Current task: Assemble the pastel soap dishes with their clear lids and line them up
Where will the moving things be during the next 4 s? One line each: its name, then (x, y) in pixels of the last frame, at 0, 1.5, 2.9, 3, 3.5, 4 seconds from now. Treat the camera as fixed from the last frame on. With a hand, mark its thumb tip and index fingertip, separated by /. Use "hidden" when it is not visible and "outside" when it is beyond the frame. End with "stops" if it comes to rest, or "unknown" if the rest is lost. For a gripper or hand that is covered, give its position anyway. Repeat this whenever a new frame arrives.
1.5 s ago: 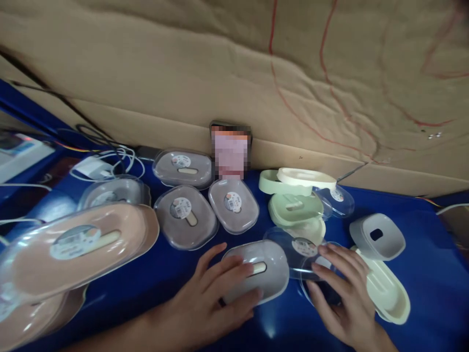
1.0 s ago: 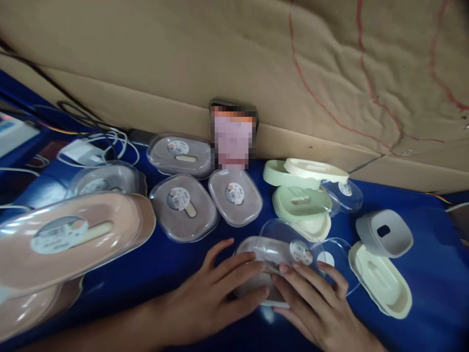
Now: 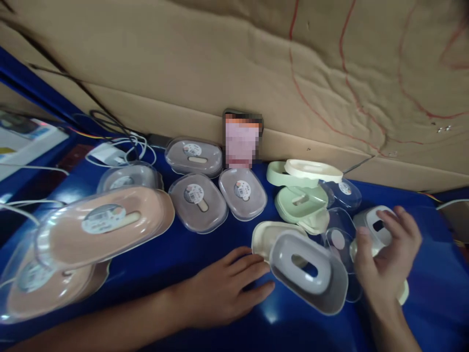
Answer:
gray slotted soap dish insert: (308, 269) (281, 309) (279, 305) (283, 309) (254, 218) (255, 209)
clear lid with sticker: (243, 191) (262, 220) (306, 252) stops
gray slotted soap dish insert: (243, 197) (243, 197) (305, 179) (308, 183) (283, 187) (283, 187)
left hand: (257, 294)/(273, 285) (264, 336)/(254, 333) (259, 341)/(254, 333) (260, 342)/(259, 335) (246, 246)/(254, 240) (249, 246)/(262, 231)
right hand: (354, 230)/(372, 212) (252, 237)/(254, 217) (325, 218)/(319, 193) (333, 214)/(322, 191) (378, 267)/(380, 243) (376, 261)/(381, 240)

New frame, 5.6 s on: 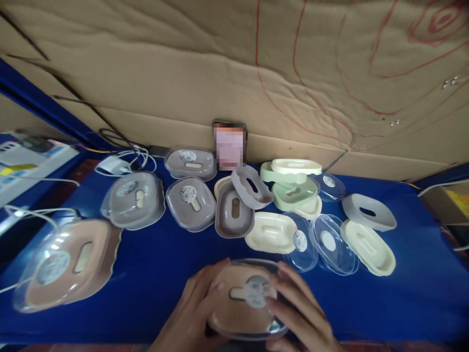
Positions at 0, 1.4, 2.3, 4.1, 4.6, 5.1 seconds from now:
pink slotted soap dish insert: (244, 301) (273, 199) (270, 205) (270, 205) (270, 205) (259, 227)
cream soap dish base: hidden (358, 241) (350, 211) stops
clear lid with sticker: (189, 198) (189, 198) (221, 307) hidden hidden hidden
gray slotted soap dish insert: (191, 204) (191, 204) (220, 317) (281, 168) (273, 178) (270, 174)
cream soap dish base: hidden hidden hidden hidden (331, 214) (315, 212)
left hand: (228, 312)/(228, 276) (251, 220)/(259, 197) (199, 317)/(228, 290) (279, 180)/(277, 172) (269, 188)/(273, 174) (237, 204)/(249, 197)
right hand: (275, 332)/(269, 299) (362, 268)/(363, 258) (235, 351)/(228, 313) unknown

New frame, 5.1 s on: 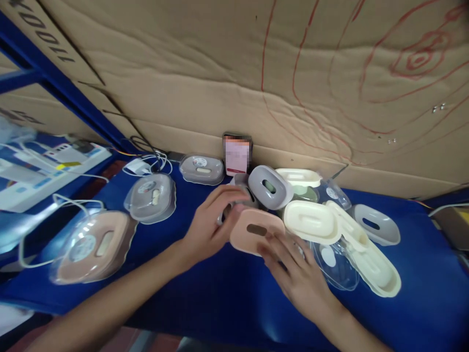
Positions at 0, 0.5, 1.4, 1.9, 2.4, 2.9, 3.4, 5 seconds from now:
gray slotted soap dish insert: (229, 210) (227, 220) (243, 221) stops
pink slotted soap dish insert: (257, 232) (254, 264) (330, 181) stops
clear lid with sticker: (202, 164) (202, 164) (202, 164) (204, 180) (230, 224) (239, 220) (236, 219) (253, 239)
gray slotted soap dish insert: (202, 171) (202, 171) (202, 171) (205, 185) (239, 234) (247, 231) (247, 227) (314, 211)
cream soap dish base: hidden hidden hidden hidden (280, 242) (303, 273) (295, 169) (295, 169)
left hand: (238, 207)/(248, 201) (219, 247)/(227, 231) (197, 192)/(206, 177) (209, 192)/(204, 172) (231, 238)/(231, 206) (228, 217)/(243, 208) (231, 235)/(239, 206) (255, 270)/(252, 223)
right hand: (275, 265)/(261, 251) (262, 285)/(254, 265) (270, 301)/(260, 288) (263, 306)/(248, 297) (272, 294)/(261, 313) (325, 263)/(311, 252) (292, 228)/(287, 213) (299, 229)/(303, 204)

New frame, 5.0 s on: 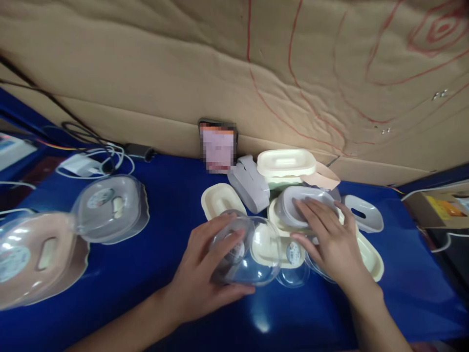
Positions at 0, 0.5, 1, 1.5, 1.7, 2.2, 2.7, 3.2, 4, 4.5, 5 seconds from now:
clear lid with sticker: (245, 251) (255, 250) (366, 202) (358, 202) stops
gray slotted soap dish insert: (308, 207) (295, 214) stops
clear lid with sticker: (107, 203) (107, 203) (107, 203) (86, 209) (113, 230) (138, 351) outside (354, 249) (393, 301) stops
gray slotted soap dish insert: (114, 210) (114, 210) (114, 210) (91, 216) (116, 237) outside outside outside outside outside hidden
cream soap dish base: hidden hidden hidden hidden hidden hidden hidden hidden outside (148, 289) (178, 225)
left hand: (250, 286)/(242, 233) (247, 293)/(245, 245) (247, 259)/(242, 244) (162, 212)/(148, 192) (157, 247)/(156, 222) outside/(156, 327) outside/(214, 318) outside/(243, 337) (225, 343)/(243, 320) (132, 296)/(143, 281) (167, 249)/(172, 218)
right hand: (293, 228)/(297, 202) (287, 276)/(276, 284) (395, 197)/(391, 195) (371, 194)/(375, 200) (324, 243)/(317, 237) (224, 297)/(211, 269) outside (352, 242)/(354, 226) outside (393, 283)/(401, 270) (372, 254)/(394, 232)

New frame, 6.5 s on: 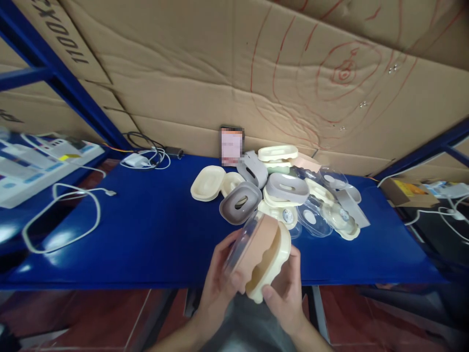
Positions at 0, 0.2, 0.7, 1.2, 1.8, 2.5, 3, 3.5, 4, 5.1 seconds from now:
gray slotted soap dish insert: (240, 203) (240, 203) (240, 203) (240, 203) (240, 203) (240, 203) (240, 203) (240, 203) (236, 223) (273, 254)
cream soap dish base: (232, 184) (232, 184) (232, 184) (232, 184) (232, 184) (232, 184) (232, 184) (232, 184) (232, 184) (236, 242)
gray slotted soap dish insert: (353, 207) (353, 207) (353, 207) (353, 207) (353, 207) (376, 222) stops
clear lid with sticker: (243, 245) (230, 245) (237, 242) (240, 237) (264, 259) (261, 252) (195, 216) (182, 212) stops
pink slotted soap dish insert: (255, 250) (244, 249) (249, 246) (255, 259) (331, 175) (327, 183) stops
cream soap dish base: (270, 262) (292, 258) (297, 180) stops
left hand: (235, 278)/(238, 238) (224, 269)/(224, 235) (235, 265)/(230, 234) (224, 251)/(236, 233) (259, 280)/(267, 253) (247, 275)/(266, 259) (187, 241)/(196, 227) (187, 233)/(194, 222) (232, 248)/(231, 250) (246, 266)/(252, 260)
right hand: (268, 293)/(277, 246) (299, 287)/(305, 243) (309, 201)/(300, 187) (277, 255)/(264, 257) (322, 178)/(340, 169) (352, 233)/(366, 221) (351, 236)/(364, 224) (344, 243)/(355, 232) (338, 251)/(340, 242) (281, 280)/(277, 263)

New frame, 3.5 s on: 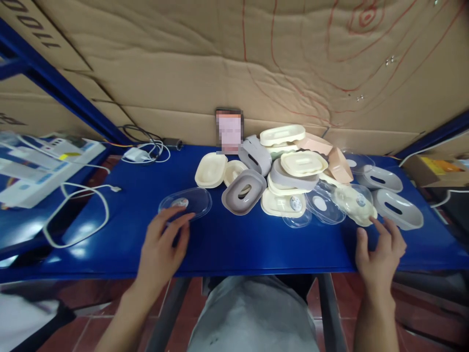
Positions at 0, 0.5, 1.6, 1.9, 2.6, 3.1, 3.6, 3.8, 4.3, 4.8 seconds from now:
gray slotted soap dish insert: (244, 192) (240, 212) (280, 243) (267, 240) (233, 251) (235, 250) (241, 239) stops
cream soap dish base: (235, 172) (235, 172) (240, 232) (228, 254) (233, 253) (236, 249) hidden hidden hidden hidden
clear lid with sticker: (185, 204) (186, 205) (186, 205) (186, 205) (186, 205) (189, 210) (240, 235) stops
left hand: (191, 225)/(196, 214) (237, 238)/(236, 240) (253, 256)/(258, 249) (234, 260)/(225, 231) (229, 277)/(220, 242) (190, 226)/(188, 208) (235, 262)/(237, 247) (231, 257)/(239, 243) (233, 260)/(236, 241) (233, 258)/(236, 246)
right hand: (358, 230)/(371, 217) (352, 238)/(353, 228) (289, 269)/(285, 252) (273, 265)/(269, 249) (253, 269)/(237, 262) (247, 273)/(239, 258) (256, 257)/(255, 231) (256, 256)/(258, 231) stops

